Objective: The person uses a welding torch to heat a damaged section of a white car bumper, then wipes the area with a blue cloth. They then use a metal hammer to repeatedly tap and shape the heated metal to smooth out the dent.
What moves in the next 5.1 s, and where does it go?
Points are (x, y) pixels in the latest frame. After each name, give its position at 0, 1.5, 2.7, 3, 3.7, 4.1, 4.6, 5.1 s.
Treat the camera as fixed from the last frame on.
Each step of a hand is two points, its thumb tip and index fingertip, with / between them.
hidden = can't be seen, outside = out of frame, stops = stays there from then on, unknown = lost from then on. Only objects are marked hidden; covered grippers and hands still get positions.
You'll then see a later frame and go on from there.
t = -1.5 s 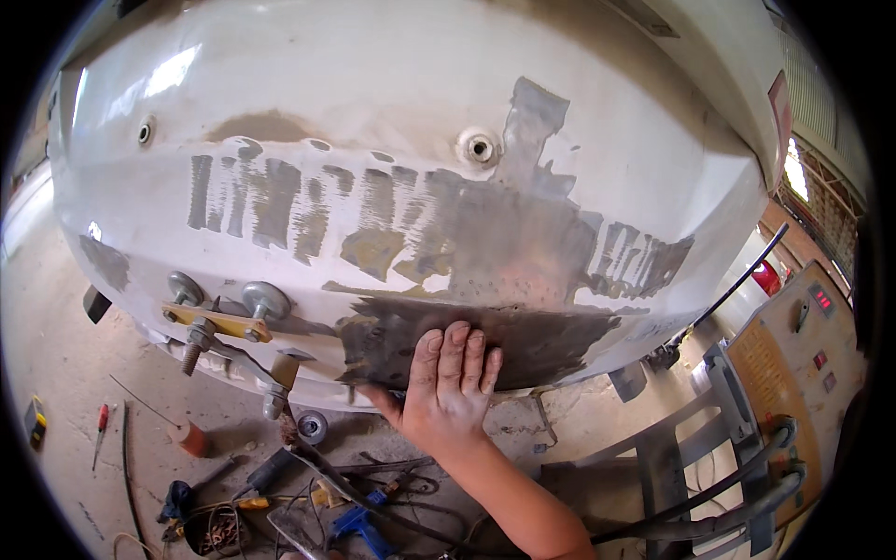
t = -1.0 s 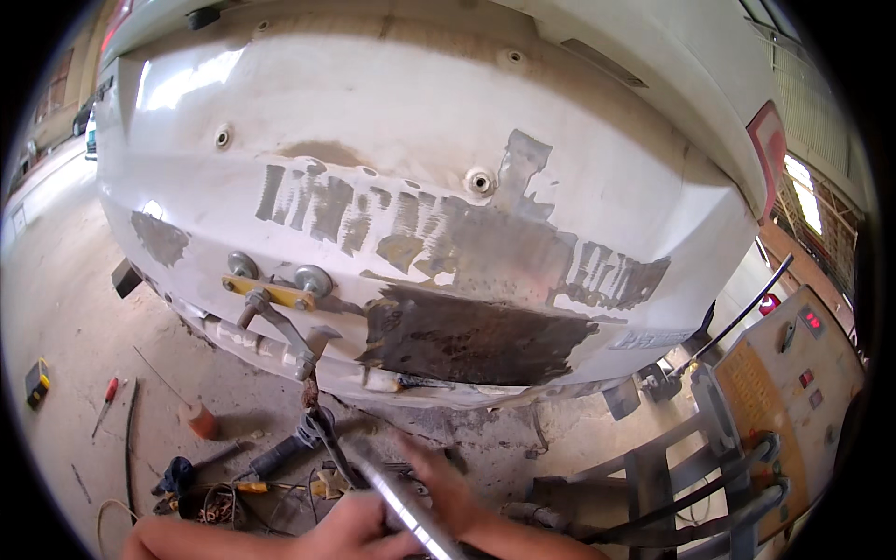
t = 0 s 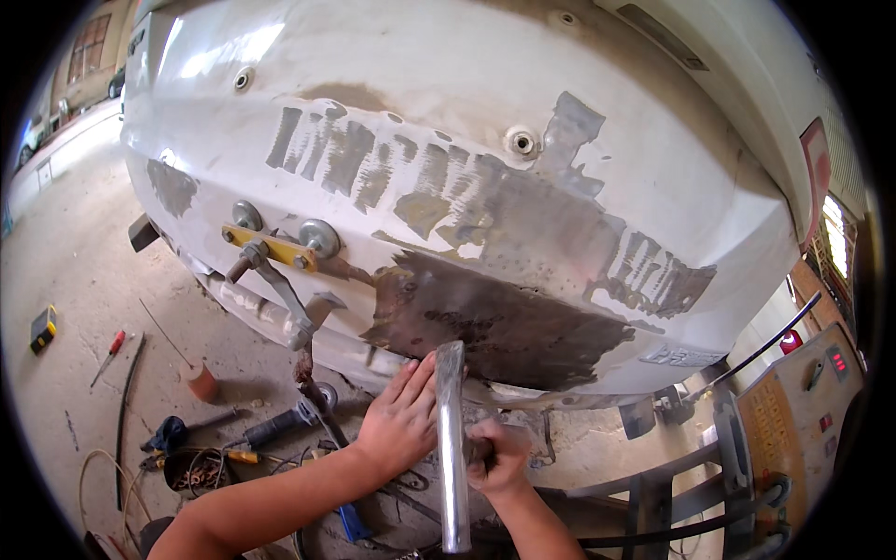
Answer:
metal body hammer with dark handle: (455, 451) (436, 471) (459, 421) (454, 481) (436, 494) (435, 493) (442, 487) (446, 464)
left hand: (446, 420)/(453, 372) (453, 421)/(459, 371) (444, 430)/(452, 381) (477, 402)/(451, 328) (495, 407)/(470, 346) (494, 395)/(466, 337) (486, 402)/(460, 337) (460, 400)/(417, 343)
right hand: (448, 465)/(471, 441) (454, 451)/(477, 447) (464, 453)/(487, 433) (457, 491)/(484, 456) (467, 475)/(484, 470) (453, 513)/(479, 470) (463, 480)/(484, 468) (458, 462)/(485, 441)

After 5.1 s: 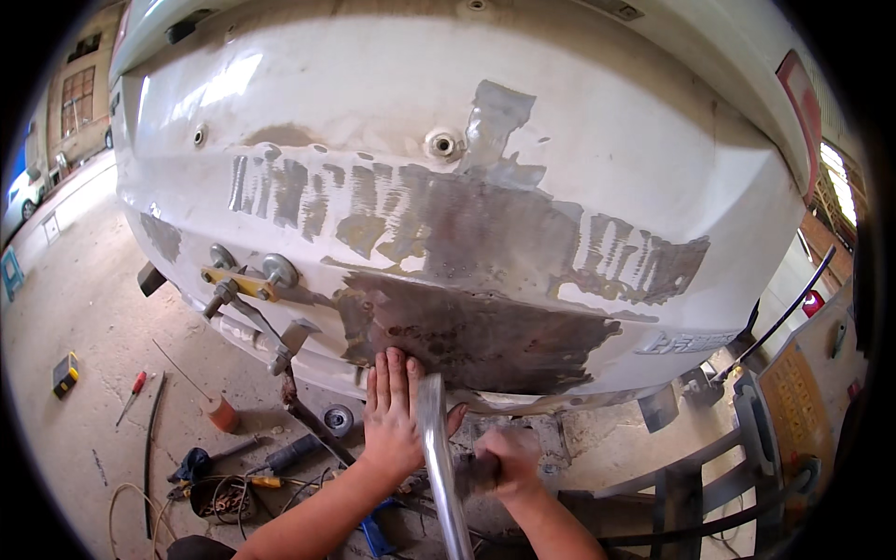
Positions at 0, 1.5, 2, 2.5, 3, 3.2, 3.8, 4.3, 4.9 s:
metal body hammer with dark handle: (444, 476) (451, 454) (434, 481) (285, 477) (276, 484) (286, 488) (319, 508) (333, 514) (352, 528)
left hand: (457, 411)/(403, 358) (454, 420)/(402, 365) (456, 491)/(436, 402) (319, 520)/(337, 509) (320, 534)/(301, 527) (320, 537)/(306, 532) (333, 550)/(332, 541) (338, 559)/(332, 541) outside/(345, 553)
right hand: (452, 473)/(484, 450) (461, 467)/(488, 450) (445, 488)/(473, 465) (398, 349)/(446, 288) (397, 390)/(430, 344) (376, 373)/(403, 317) (441, 404)/(462, 361) (395, 368)/(450, 310) (375, 377)/(379, 323)

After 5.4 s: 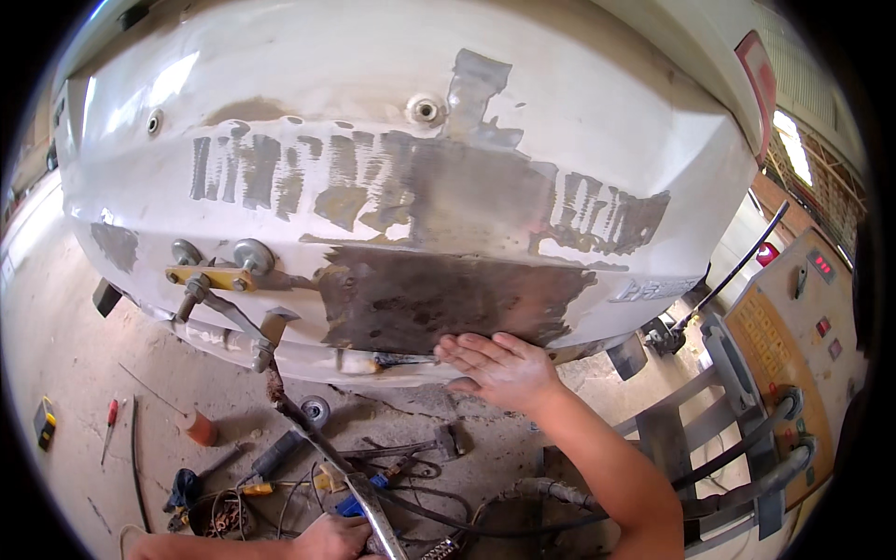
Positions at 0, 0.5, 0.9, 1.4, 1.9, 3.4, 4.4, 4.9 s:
metal body hammer with dark handle: (372, 514) (366, 516) (354, 508) (362, 511) (366, 515) (336, 520) (354, 524) (297, 546)
left hand: outside/(382, 542) outside/(366, 543) (366, 545)/(348, 530) (370, 546)/(356, 530) (372, 548)/(360, 533) (350, 559)/(335, 543) (353, 547)/(331, 535) outside/(286, 559)
right hand: (453, 376)/(436, 341) (426, 353)/(453, 284) (416, 373)/(476, 303) (400, 354)/(466, 280) (398, 376)/(435, 321) (433, 390)/(494, 331) (456, 400)/(511, 328) (451, 396)/(507, 328)

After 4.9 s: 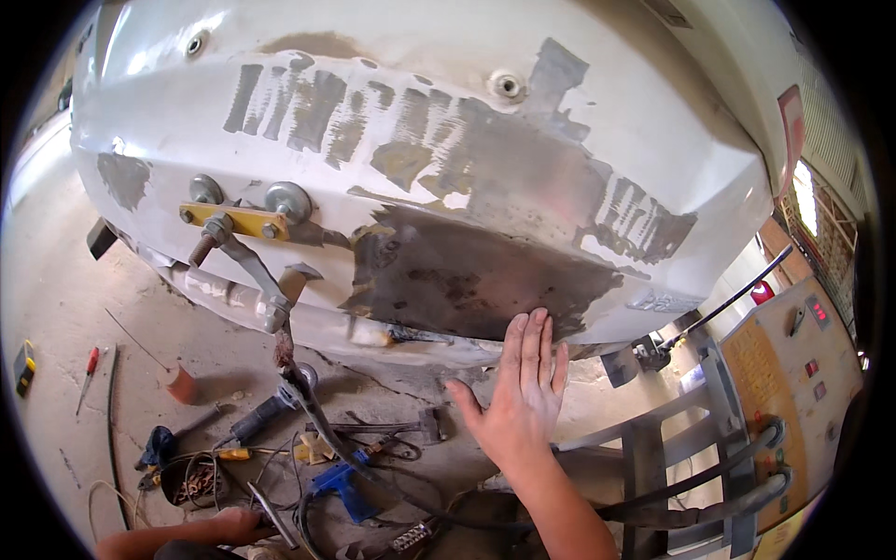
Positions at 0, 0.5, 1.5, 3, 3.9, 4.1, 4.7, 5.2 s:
metal body hammer with dark handle: (270, 517) (258, 500) (172, 549) (179, 549) stops
blue welding gun: (340, 482) (340, 482) (333, 477) (280, 505) (265, 505) (262, 509) (258, 514) (219, 517)
silver adjustable wrench: hidden (346, 559) (346, 559) (346, 559) (346, 559) (346, 559) outside outside
left hand: (275, 533)/(258, 529) (270, 516)/(254, 520) (185, 555)/outside (298, 506)/(277, 500) (282, 502)/(258, 496) (278, 500)/(257, 495) (271, 498)/(253, 494) (233, 507)/(222, 496)
right hand: (458, 380)/(525, 318) (469, 385)/(534, 314) (352, 518)/(354, 478) (285, 479)/(288, 485) (342, 504)/(357, 511) (391, 548)/(409, 553) outside outside

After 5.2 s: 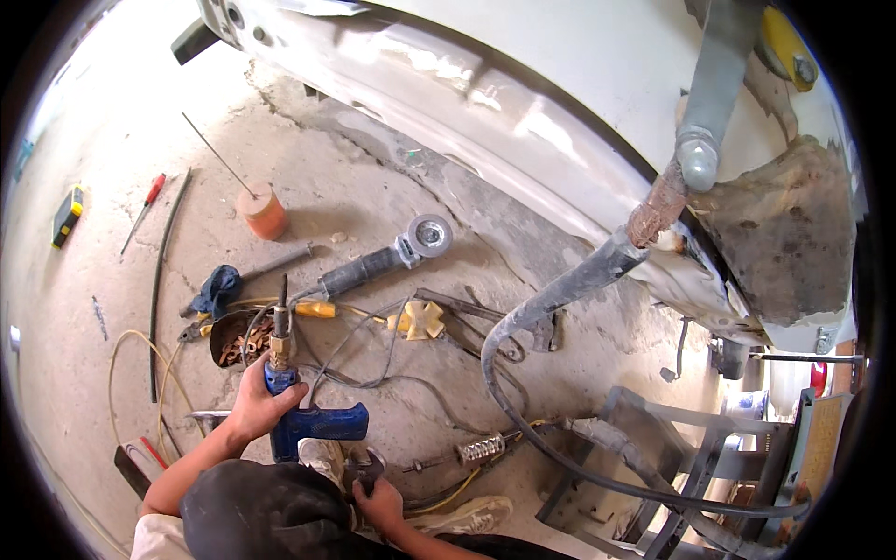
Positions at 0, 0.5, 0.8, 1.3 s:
blue welding gun: (290, 406) (321, 402) (323, 390) (315, 398)
silver adjustable wrench: (368, 483) (387, 386) (360, 379) (345, 369)
left hand: (307, 389)/(295, 370) (339, 390)/(315, 369) (335, 387)/(309, 374) (332, 399)/(317, 384)
right hand: (355, 482)/(372, 490) (388, 395)/(395, 369) (377, 393)/(377, 360) (365, 378)/(358, 344)

